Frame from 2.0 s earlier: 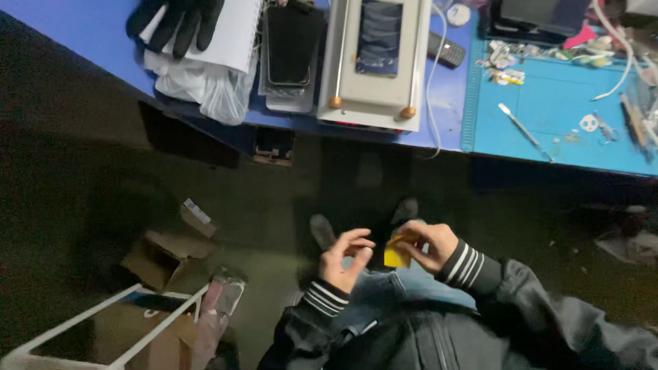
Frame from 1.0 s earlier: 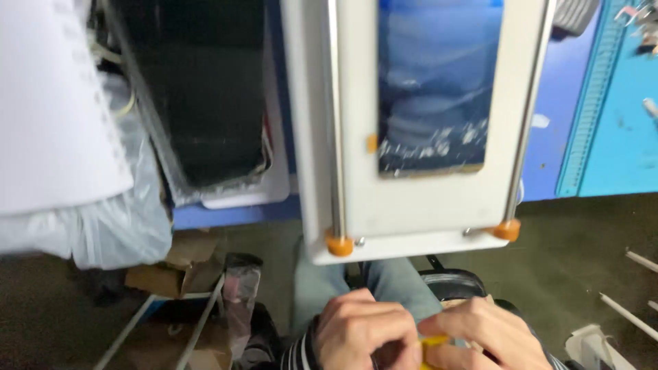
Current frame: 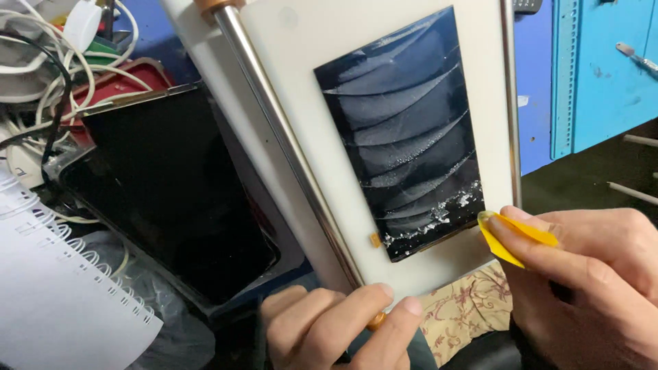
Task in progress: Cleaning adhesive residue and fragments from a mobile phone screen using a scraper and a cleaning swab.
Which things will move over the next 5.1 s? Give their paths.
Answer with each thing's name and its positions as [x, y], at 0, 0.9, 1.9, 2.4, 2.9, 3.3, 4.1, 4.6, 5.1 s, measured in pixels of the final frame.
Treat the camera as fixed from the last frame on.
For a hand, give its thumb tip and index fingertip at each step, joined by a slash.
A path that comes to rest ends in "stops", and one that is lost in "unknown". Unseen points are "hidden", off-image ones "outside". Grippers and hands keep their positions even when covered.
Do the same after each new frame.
yellow scraper blade: [512, 238] [518, 247] [508, 243] [526, 264] [518, 229] [519, 254] [514, 217] [521, 251] [526, 223]
left hand: [405, 303]/[419, 304] [420, 322]/[418, 315] [423, 365]/[422, 317] [432, 344]/[430, 291] [430, 342]/[435, 281] [426, 337]/[432, 280] [429, 304]/[425, 302] [430, 301]/[420, 302] [433, 306]/[429, 306]
right hand: [491, 237]/[507, 238] [496, 268]/[512, 251] [495, 252]/[503, 237] [504, 271]/[518, 262] [499, 233]/[513, 232] [500, 266]/[516, 253] [497, 218]/[512, 212] [504, 259]/[522, 252] [503, 219]/[525, 226]

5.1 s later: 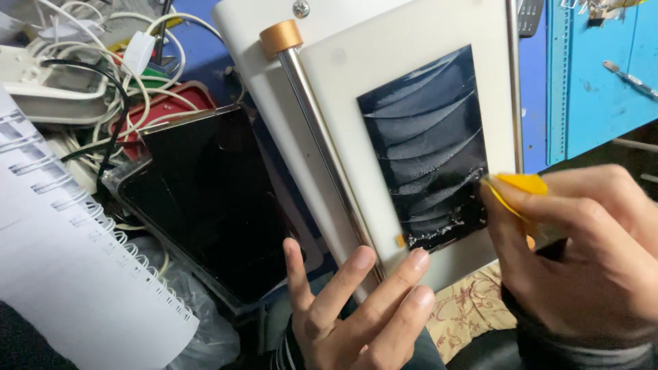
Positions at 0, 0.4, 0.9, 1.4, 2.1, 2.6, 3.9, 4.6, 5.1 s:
yellow scraper blade: [514, 193] [524, 217] [513, 182] [522, 222] [521, 231] [502, 187] [517, 190] [506, 208] [502, 178]
left hand: [434, 292]/[428, 295] [437, 284]/[423, 289] [440, 291]/[432, 291] [425, 286]/[423, 291] [428, 293]/[425, 297] [426, 297]/[426, 306] [424, 297]/[424, 303] [427, 299]/[419, 303] [421, 301]/[414, 303]
right hand: [492, 193]/[513, 197] [502, 229]/[526, 219] [490, 184]/[510, 180] [506, 242]/[518, 222] [508, 249]/[518, 228] [482, 186]/[502, 193] [499, 196]/[514, 186] [493, 217]/[505, 208] [482, 175]/[500, 177]

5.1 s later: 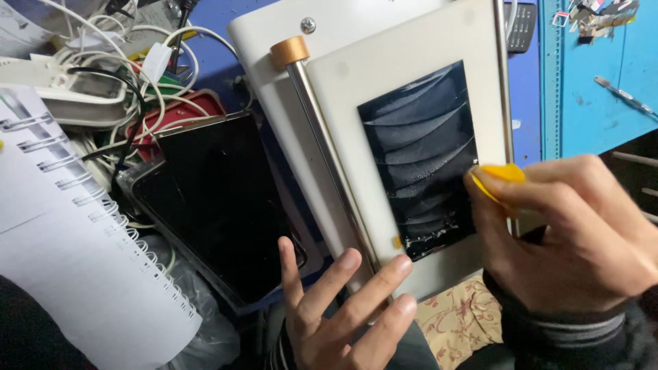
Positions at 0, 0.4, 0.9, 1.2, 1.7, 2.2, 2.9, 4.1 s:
yellow scraper blade: [497, 182] [508, 166] [492, 223] [487, 195] [488, 200] [501, 228] [483, 234] [483, 240]
left hand: [416, 300]/[409, 302] [419, 309]/[414, 307] [406, 299]/[403, 307] [414, 303]/[410, 307] [409, 308]/[409, 297] [416, 301]/[417, 298] [423, 319]/[426, 328] [417, 306]/[404, 312]
right hand: [477, 179]/[495, 181] [487, 170]/[505, 168] [483, 225]/[496, 216] [490, 199]/[489, 193] [484, 215]/[494, 205] [496, 252]/[500, 231] [475, 258]/[489, 242] [475, 260]/[480, 237]

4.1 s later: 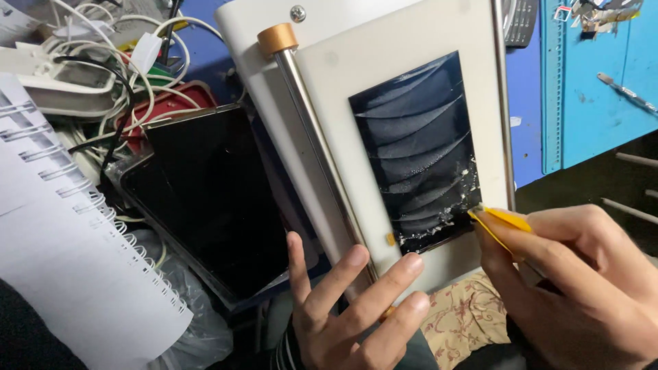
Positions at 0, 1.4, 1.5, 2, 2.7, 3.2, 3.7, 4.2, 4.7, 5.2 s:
yellow scraper blade: [500, 226] [486, 189] [500, 218] [487, 174] [478, 201] [488, 225] [500, 228] [476, 208] [475, 214] [488, 230]
left hand: [432, 295]/[421, 300] [441, 302]/[424, 307] [431, 303]/[418, 303] [429, 302]/[417, 303] [431, 302]/[418, 305] [425, 296]/[405, 304] [429, 311]/[415, 311] [440, 302]/[420, 307] [433, 300]/[412, 304] [426, 301]/[409, 308]
right hand: [491, 248]/[498, 223] [475, 192]/[488, 185] [490, 234]/[499, 216] [476, 179]/[488, 171] [470, 208]/[472, 195] [482, 231]/[482, 218] [494, 239]/[495, 224] [473, 218]/[470, 204] [470, 226]/[469, 210] [489, 247]/[481, 224]

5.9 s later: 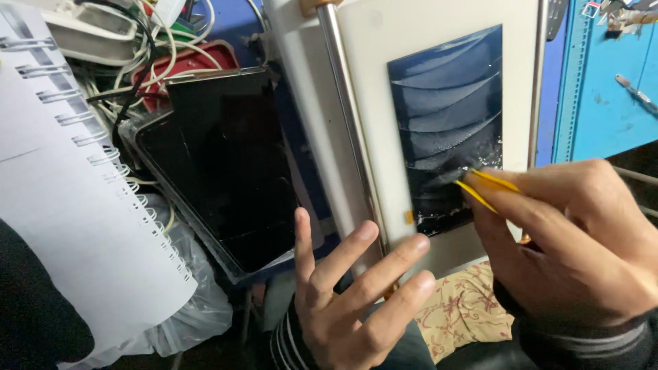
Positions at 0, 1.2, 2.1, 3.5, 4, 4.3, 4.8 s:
yellow scraper blade: [486, 188] [486, 214] [472, 211] [514, 234] [474, 210] [470, 206] [491, 218]
left hand: [438, 276]/[423, 281] [424, 279]/[409, 282] [428, 274]/[414, 282] [421, 277]/[407, 282] [418, 274]/[408, 281] [419, 269]/[406, 278] [415, 273]/[403, 277]
right hand: [486, 197]/[479, 181] [483, 229]/[477, 206] [488, 224]/[462, 206] [507, 244]/[519, 221] [477, 215]/[471, 204] [483, 212]/[466, 200] [499, 224]/[486, 212]

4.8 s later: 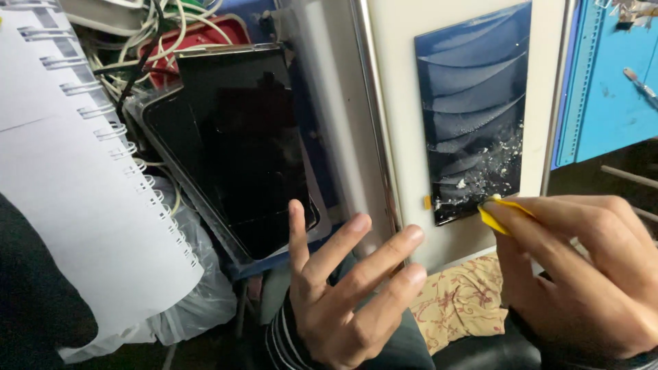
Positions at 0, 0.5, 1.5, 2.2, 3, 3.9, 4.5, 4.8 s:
yellow scraper blade: [502, 214] [486, 190] [505, 217] [493, 225] [491, 216] [527, 217] [544, 217] [509, 224]
left hand: [423, 268]/[413, 270] [432, 271]/[414, 282] [429, 269]/[409, 277] [426, 267]/[410, 272] [439, 274]/[423, 280] [489, 309]/[482, 241] [464, 317]/[442, 254] [479, 296]/[446, 251]
right hand: [510, 221]/[498, 207] [492, 196]/[480, 186] [494, 219]/[498, 208] [489, 228]/[485, 215] [484, 223]/[481, 208] [516, 213]/[515, 209] [534, 214]/[539, 223] [503, 207]/[500, 231]

